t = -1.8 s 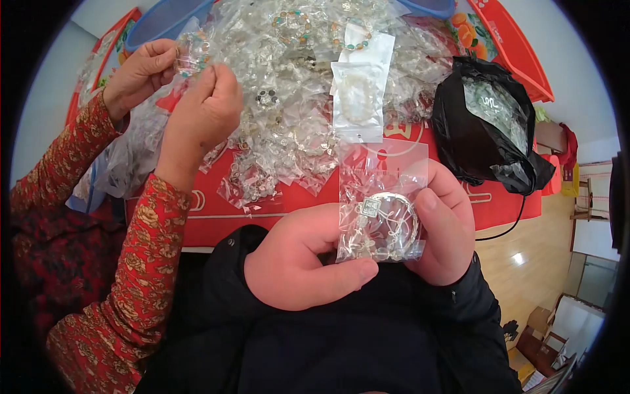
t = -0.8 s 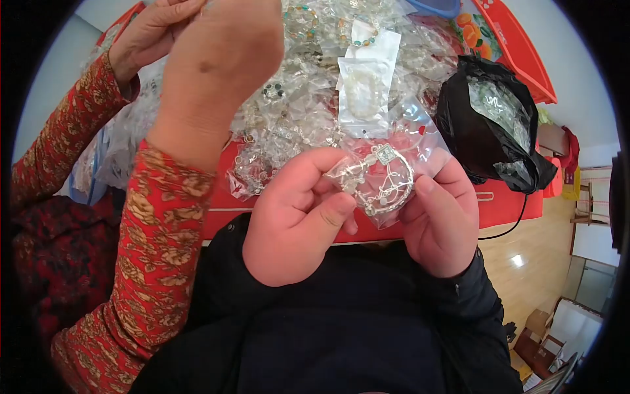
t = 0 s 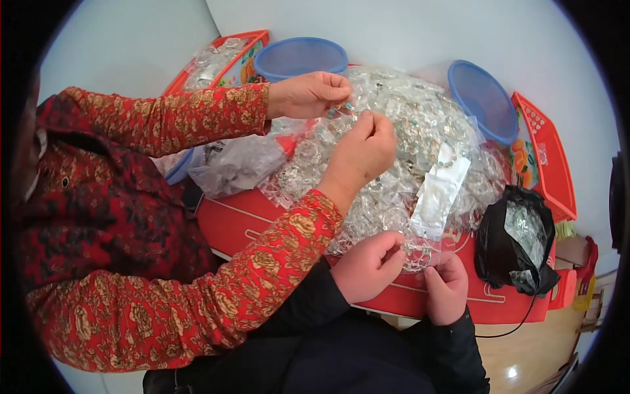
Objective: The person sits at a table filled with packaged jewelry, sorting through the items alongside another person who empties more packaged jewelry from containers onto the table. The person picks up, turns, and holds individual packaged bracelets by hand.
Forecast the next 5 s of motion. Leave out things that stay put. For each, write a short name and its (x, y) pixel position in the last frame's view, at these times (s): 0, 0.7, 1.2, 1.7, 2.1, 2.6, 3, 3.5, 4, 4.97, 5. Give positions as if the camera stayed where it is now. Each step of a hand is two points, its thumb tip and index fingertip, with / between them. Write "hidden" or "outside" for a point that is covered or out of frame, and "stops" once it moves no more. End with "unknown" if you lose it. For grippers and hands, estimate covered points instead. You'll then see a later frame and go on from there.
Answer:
silver bracelet in clear plastic bag: (417, 254) (419, 260) (423, 267) (423, 268) (423, 274) (424, 271) (423, 267) (424, 268) (426, 268) (421, 256) (422, 256)
left hand: (402, 256)/(404, 250) (406, 268)/(402, 258) (406, 269)/(403, 267) (406, 274)/(395, 274) (405, 268)/(397, 269) (404, 209)/(394, 211) (363, 67)/(356, 69) (385, 149)/(377, 152) (408, 272)/(402, 272) (399, 263)/(396, 263) (399, 263)/(396, 263)
right hand: (426, 269)/(429, 264) (428, 266)/(427, 264) (439, 263)/(434, 265) (437, 264)/(435, 265) (438, 264)/(437, 268) (442, 263)/(438, 267) (440, 268)/(437, 270) (442, 264)/(439, 268) (440, 263)/(437, 263) (431, 264)/(428, 258) (430, 265)/(427, 259)

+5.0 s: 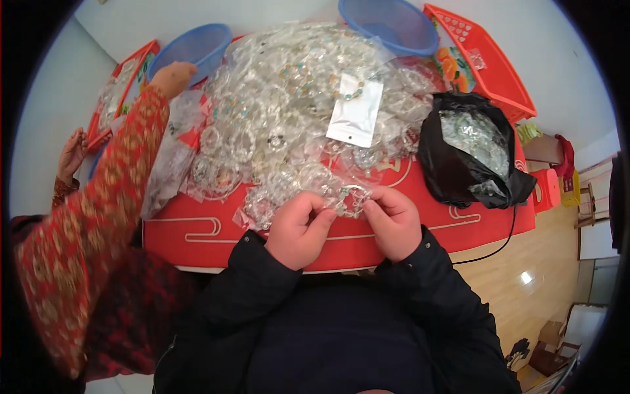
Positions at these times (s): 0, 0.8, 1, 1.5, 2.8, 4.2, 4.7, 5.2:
silver bracelet in clear plastic bag: (351, 198) (351, 208) (351, 205) (341, 210) stops
left hand: (328, 214)/(325, 215) (334, 220)/(328, 212) (331, 217)/(326, 211) (330, 223)/(325, 215) (335, 223)/(325, 214) stops
right hand: (365, 205)/(360, 200) (364, 211)/(360, 208) (363, 213)/(361, 212) (356, 216)/(353, 212) (363, 213)/(362, 210) stops

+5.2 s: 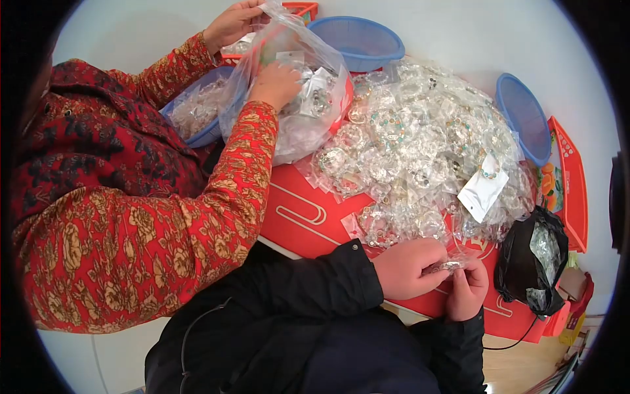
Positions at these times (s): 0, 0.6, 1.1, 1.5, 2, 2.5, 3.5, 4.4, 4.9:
left hand: (441, 275)/(435, 267) (441, 276)/(437, 267) (442, 272)/(436, 264) (443, 271)/(438, 261) (442, 266)/(446, 255) (442, 265)/(444, 256) (444, 266)/(448, 253) (441, 262)/(448, 246) (438, 259)/(446, 247)
right hand: (456, 271)/(457, 269) (457, 271)/(457, 268) (455, 275)/(454, 267) (448, 274)/(447, 263) (450, 273)/(449, 262) (449, 273)/(449, 262) (448, 273)/(450, 264) (451, 261)/(452, 256) (456, 263)/(455, 258)

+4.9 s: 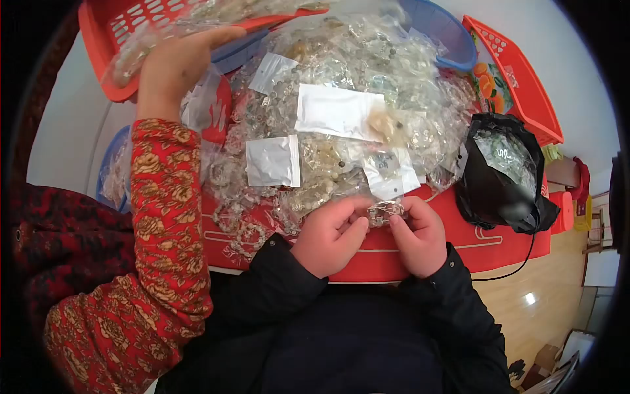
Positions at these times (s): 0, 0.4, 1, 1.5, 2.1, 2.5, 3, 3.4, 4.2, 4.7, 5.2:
silver bracelet in clear plastic bag: (385, 211) (387, 210) (397, 203) (397, 201) (375, 212) (367, 189) (366, 182) (385, 209) (387, 207) (389, 202) (395, 198)
left hand: (365, 224)/(371, 206) (362, 222)/(369, 210) (381, 260)/(377, 261) (358, 304)/(367, 298) (320, 240)/(276, 180) (327, 210)/(278, 160) (322, 200)/(274, 152) (310, 213)/(275, 172) (339, 84)/(333, 60) (319, 237)/(329, 209) (332, 232)/(343, 220)
right hand: (391, 218)/(388, 214) (396, 215)/(393, 212) (407, 206)/(404, 204) (404, 206)/(400, 205) (382, 218)/(383, 215) (373, 192)/(376, 193) (370, 185)/(375, 187) (393, 205)/(392, 207) (394, 208)/(394, 211) (395, 206)/(395, 205) (397, 211)/(397, 201)

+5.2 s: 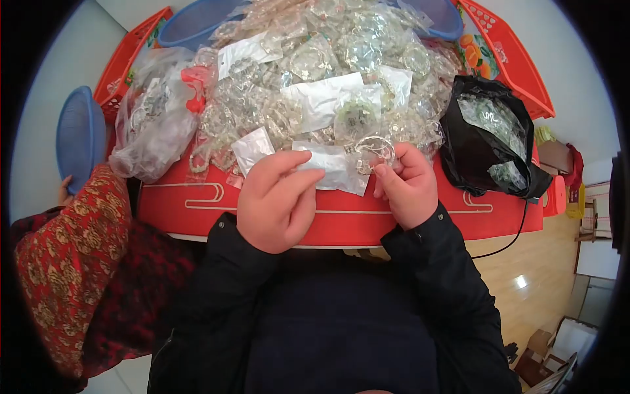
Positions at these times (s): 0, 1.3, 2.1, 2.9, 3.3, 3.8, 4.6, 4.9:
silver bracelet in clear plastic bag: (374, 155) (393, 152) (370, 167) stops
left hand: (306, 188)/(316, 172) (352, 217)/(360, 217) (332, 196)/(334, 193) (369, 390)/(403, 384) (337, 380)/(365, 373) (357, 373)/(364, 363) (363, 365)/(364, 358) (373, 327)/(368, 321)
right hand: (376, 167)/(376, 157) (393, 161)/(395, 157) (376, 175)/(378, 167) (376, 173)/(378, 168) stops

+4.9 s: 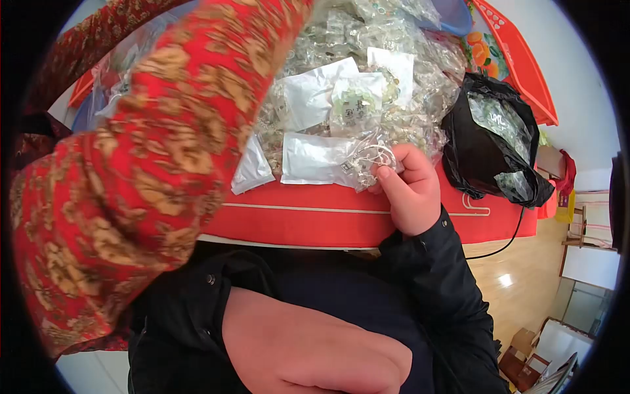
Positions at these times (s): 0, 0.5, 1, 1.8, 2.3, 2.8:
silver bracelet in clear plastic bag: (371, 163) (370, 162) (376, 162) (394, 155) (403, 163) (399, 160)
left hand: (378, 356)/(371, 348) (359, 179)/(349, 177) (376, 347)/(366, 334) (373, 235)/(373, 234) (369, 214)/(378, 213) (370, 258)/(380, 251)
right hand: (378, 167)/(379, 164) (377, 169)/(378, 164) (385, 167)/(383, 162) (404, 160)/(404, 157) (413, 165)/(413, 162) (408, 163)/(407, 160)

